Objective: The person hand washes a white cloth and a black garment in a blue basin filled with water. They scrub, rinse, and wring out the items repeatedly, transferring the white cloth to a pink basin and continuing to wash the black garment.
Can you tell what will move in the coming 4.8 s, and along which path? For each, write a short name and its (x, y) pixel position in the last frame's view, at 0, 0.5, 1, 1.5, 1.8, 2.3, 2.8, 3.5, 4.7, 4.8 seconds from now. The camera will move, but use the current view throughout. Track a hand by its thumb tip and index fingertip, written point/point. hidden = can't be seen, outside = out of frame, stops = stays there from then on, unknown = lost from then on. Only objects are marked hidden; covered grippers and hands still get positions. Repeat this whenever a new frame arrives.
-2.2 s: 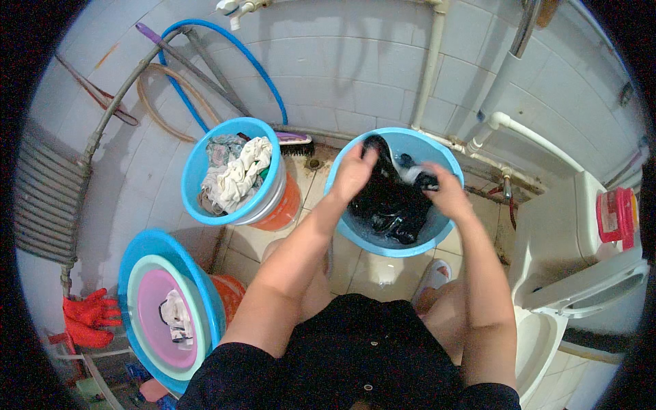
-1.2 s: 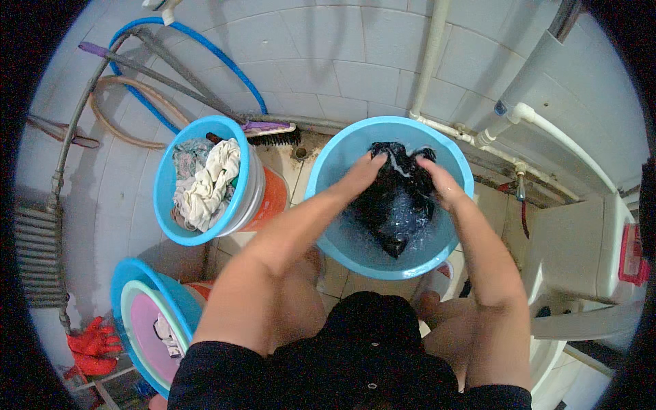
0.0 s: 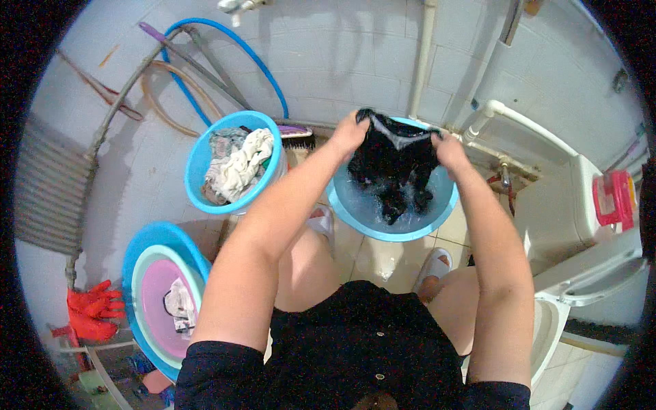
black garment with grey trim: (394, 162) (406, 92) (387, 184) (386, 192) (396, 167) (410, 116) (393, 197) (395, 190) stops
left hand: (371, 118)/(367, 112) outside (384, 196)/(395, 173) (393, 166)/(383, 165) (373, 126)/(359, 133) (388, 32)/(388, 37) (384, 179)/(391, 159) (397, 162)/(392, 161) (372, 210)/(389, 188) (369, 220)/(385, 203)
right hand: (430, 133)/(434, 135) (457, 28)/(460, 26) (386, 206)/(392, 186) (399, 187)/(402, 185) (438, 126)/(443, 129) (462, 49)/(465, 49) (398, 186)/(396, 164) (408, 175)/(410, 170) (407, 211)/(413, 187) (408, 219)/(408, 197)

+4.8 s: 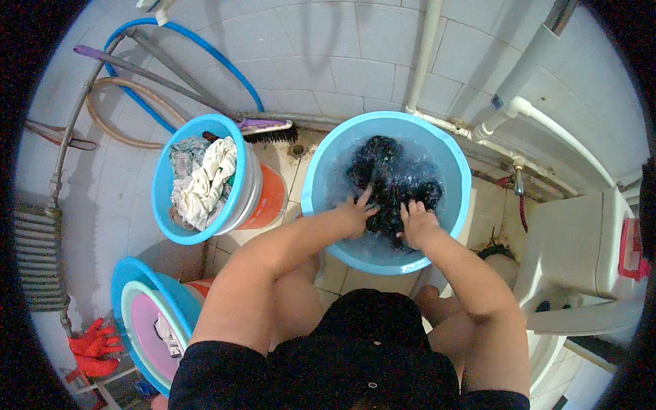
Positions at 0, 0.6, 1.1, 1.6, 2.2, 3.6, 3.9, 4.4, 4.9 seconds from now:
black garment with grey trim: (392, 190) (392, 193) (401, 164) (384, 187) (391, 193) (388, 188) (391, 184) (393, 196) (460, 138)
left hand: (359, 232)/(377, 210) (337, 146)/(337, 137) (270, 0)/outside (363, 197)/(378, 167) (394, 163)/(384, 149) (360, 234)/(379, 197) (359, 220)/(372, 203) (366, 165)/(367, 139) unknown
right hand: (404, 231)/(404, 203) (465, 169)/(460, 160) (506, 215)/(509, 145) (387, 200)/(387, 176) (407, 155)/(405, 161) (396, 240)/(386, 214) (392, 228)/(384, 216) (426, 150)/(431, 152) (422, 203)/(455, 135)

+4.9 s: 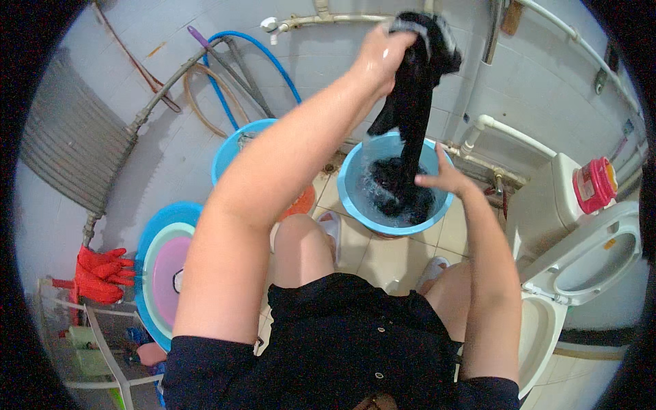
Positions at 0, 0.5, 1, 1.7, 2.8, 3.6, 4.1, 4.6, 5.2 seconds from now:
black garment with grey trim: (414, 102) (370, 86) (418, 108) (397, 186) (411, 105) (394, 199) (397, 195) stops
left hand: (415, 39)/(422, 35) (331, 3)/outside (374, 154)/(372, 135) (390, 209)/(393, 183) (413, 53)/(413, 36) (382, 210)/(391, 188) (394, 185)/(392, 173) (395, 194)/(394, 172) (401, 176)/(401, 169)
right hand: (416, 176)/(438, 138) (399, 165)/(400, 162) (434, 48)/(426, 31) (407, 206)/(401, 185) (423, 50)/(421, 16) (396, 213)/(399, 184) (405, 181)/(410, 175) (403, 203)/(404, 178) (406, 175)/(413, 168)

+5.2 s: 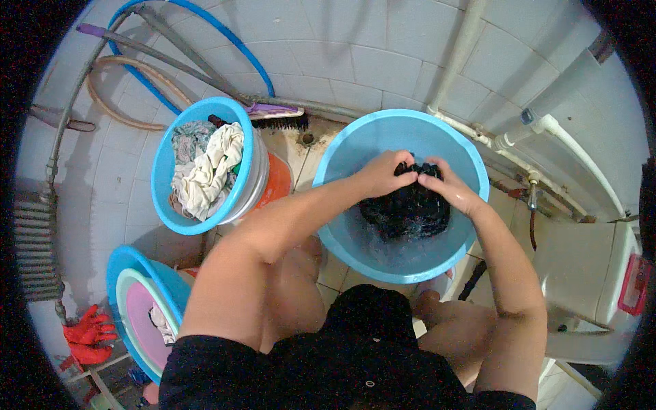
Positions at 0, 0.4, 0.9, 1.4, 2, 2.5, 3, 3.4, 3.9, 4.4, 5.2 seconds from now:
black garment with grey trim: (406, 203) (402, 204) (404, 202) (403, 200) (405, 201) (418, 204) (395, 226) (394, 213) (411, 201) (390, 200) (374, 187)
left hand: (412, 179)/(411, 165) (392, 212)/(400, 186) (409, 156)/(402, 155) (386, 206)/(397, 169) (398, 179)/(395, 164) (385, 159)/(382, 134) (390, 146)/(422, 81) (422, 168)/(471, 106) (344, 212)/(336, 176) (295, 136)/(310, 127) (371, 131)/(371, 117)
right hand: (420, 183)/(429, 163) (401, 218)/(412, 192) (421, 158)/(427, 158) (399, 219)/(411, 194) (419, 178)/(427, 176) (495, 195)/(488, 188) (423, 216)/(464, 169) (413, 212)/(430, 175) (499, 172)/(499, 151) (492, 186)/(499, 162) (436, 209)/(454, 161)

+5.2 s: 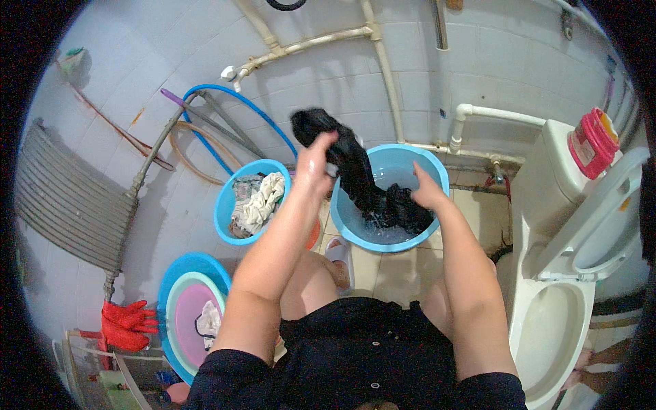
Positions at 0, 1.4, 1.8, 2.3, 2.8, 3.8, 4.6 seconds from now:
black garment with grey trim: (359, 176) (402, 206) (385, 181) (380, 191) (396, 214) stops
left hand: (338, 134)/(340, 132) (400, 211)/(387, 168) (375, 144)/(376, 127) (361, 169)/(361, 152) (381, 224)/(384, 205) (398, 226)/(395, 189) (393, 216)/(395, 197)
right hand: (411, 195)/(414, 162) (400, 208)/(396, 200) (381, 194)/(393, 161) (395, 172)/(397, 155) (405, 206)/(406, 200) (402, 217)/(404, 204) (397, 216)/(401, 203)

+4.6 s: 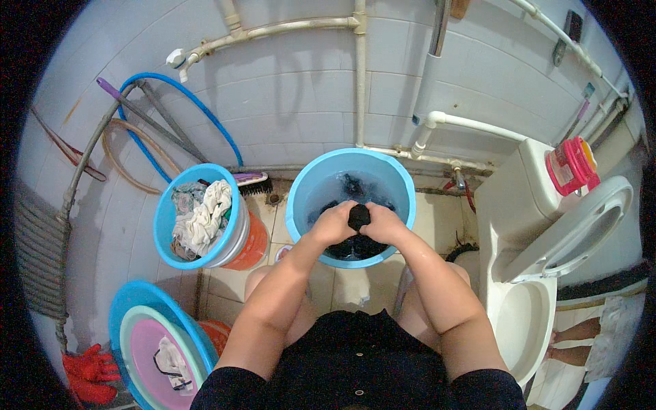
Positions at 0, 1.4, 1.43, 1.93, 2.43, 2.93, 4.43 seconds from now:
black garment with grey trim: (358, 228) (352, 212) (353, 215) (350, 217) (350, 209) (362, 210) (338, 201)
left hand: (357, 229)/(358, 208) (339, 212)/(331, 193) (337, 213)/(332, 194) (321, 179)/(342, 185) (335, 187)/(348, 185) (332, 176)/(348, 184) (330, 174)/(349, 178)
right hand: (362, 230)/(365, 215) (372, 206)/(367, 182) (372, 210)/(366, 188) (343, 216)/(333, 194) (335, 204)/(345, 197) (389, 188)/(395, 171) (327, 234)/(326, 214)

